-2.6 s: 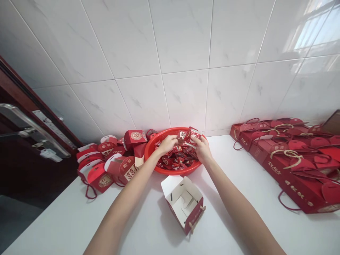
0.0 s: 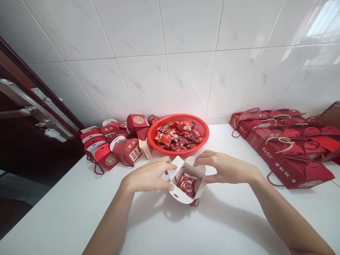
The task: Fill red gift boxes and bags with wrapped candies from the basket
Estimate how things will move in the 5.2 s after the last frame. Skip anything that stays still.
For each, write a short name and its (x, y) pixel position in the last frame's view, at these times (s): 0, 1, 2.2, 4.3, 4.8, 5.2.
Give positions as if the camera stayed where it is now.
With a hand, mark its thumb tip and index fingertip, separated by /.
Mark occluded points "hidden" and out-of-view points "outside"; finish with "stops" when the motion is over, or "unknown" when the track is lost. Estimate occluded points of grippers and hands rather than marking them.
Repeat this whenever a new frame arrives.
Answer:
red gift box with gold rope handles: (186, 184) (189, 187) (196, 179) hidden outside outside
left hand: (174, 187)/(176, 178) (185, 181)/(180, 175) (193, 175)/(191, 169) (205, 206)/(211, 185) (143, 144)/(142, 140) (133, 142)/(133, 144)
right hand: (199, 182)/(195, 173) (196, 175)/(192, 178) (210, 173)/(214, 176) unknown

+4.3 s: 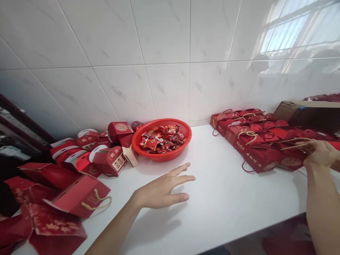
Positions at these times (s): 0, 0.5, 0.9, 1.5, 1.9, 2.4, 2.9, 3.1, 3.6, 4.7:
red gift box with printed characters: (111, 161) (111, 161) (113, 164) (165, 164) (185, 173) (179, 171) (176, 175) stops
left hand: (188, 199)/(194, 180) (126, 151)/(125, 147) (115, 150)/(115, 153) (161, 163)/(166, 162) (181, 176)/(182, 182) (175, 168)/(175, 175) (168, 175)/(177, 169) (167, 178)/(172, 164) (167, 151)/(172, 149) (168, 144)/(170, 145)

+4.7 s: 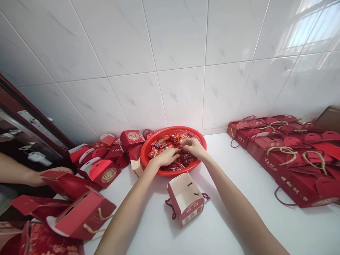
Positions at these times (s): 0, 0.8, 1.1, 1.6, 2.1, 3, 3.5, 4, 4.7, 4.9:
handful of red wrapped candies: hidden (182, 149) (183, 145) (184, 144) (184, 143) (184, 143) (180, 143) (183, 141) stops
left hand: (179, 155)/(182, 157) (178, 149)/(182, 144) (178, 148)/(183, 148) (167, 149)/(166, 148) (175, 154)/(178, 154) (177, 162)/(178, 161) (174, 148)/(177, 142) (176, 154)/(181, 149) (163, 158)/(170, 157) (165, 160)/(175, 149)
right hand: (185, 148)/(181, 145) (181, 151)/(181, 146) (179, 151)/(184, 146) (183, 145)/(183, 141) (182, 142)/(183, 140) (182, 139)/(183, 138) (181, 144)/(183, 140) (184, 140)/(186, 137) stops

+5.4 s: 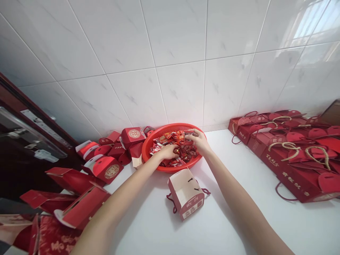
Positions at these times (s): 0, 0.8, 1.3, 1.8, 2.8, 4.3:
handful of red wrapped candies: (183, 137) (183, 137) (178, 138) (176, 138) (185, 169) (184, 195)
left hand: (178, 156)/(179, 148) (176, 142)/(175, 134) (175, 137)/(171, 132) (172, 133)/(172, 135) (166, 138)/(167, 135) (175, 171)/(172, 177)
right hand: (185, 136)/(187, 133) (187, 136)/(187, 133) (179, 136)/(179, 135) (177, 138)/(179, 136) (180, 175)/(190, 170) (193, 194)/(188, 184)

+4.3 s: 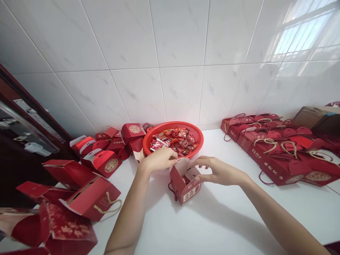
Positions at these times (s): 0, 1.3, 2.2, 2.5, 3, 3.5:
red gift box with printed characters: (185, 181) (189, 189) (187, 188) (195, 189) (211, 206) (276, 215)
left hand: (177, 161)/(174, 166) (188, 183)/(188, 179) (184, 177)/(174, 166) (155, 166)/(156, 162) (204, 174)/(203, 161) outside/(273, 253)
right hand: (194, 178)/(189, 171) (200, 172)/(195, 167) (212, 169)/(211, 170) (221, 165)/(215, 162) (202, 188)/(201, 174) (302, 195)/(297, 191)

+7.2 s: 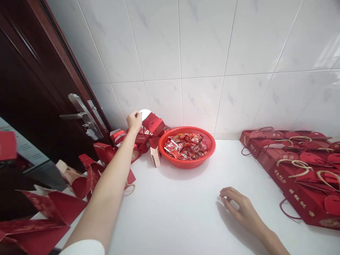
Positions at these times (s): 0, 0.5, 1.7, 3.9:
right hand: (223, 198)/(220, 200) (223, 185)/(218, 179) (196, 195)/(197, 179) (196, 143)/(196, 143)

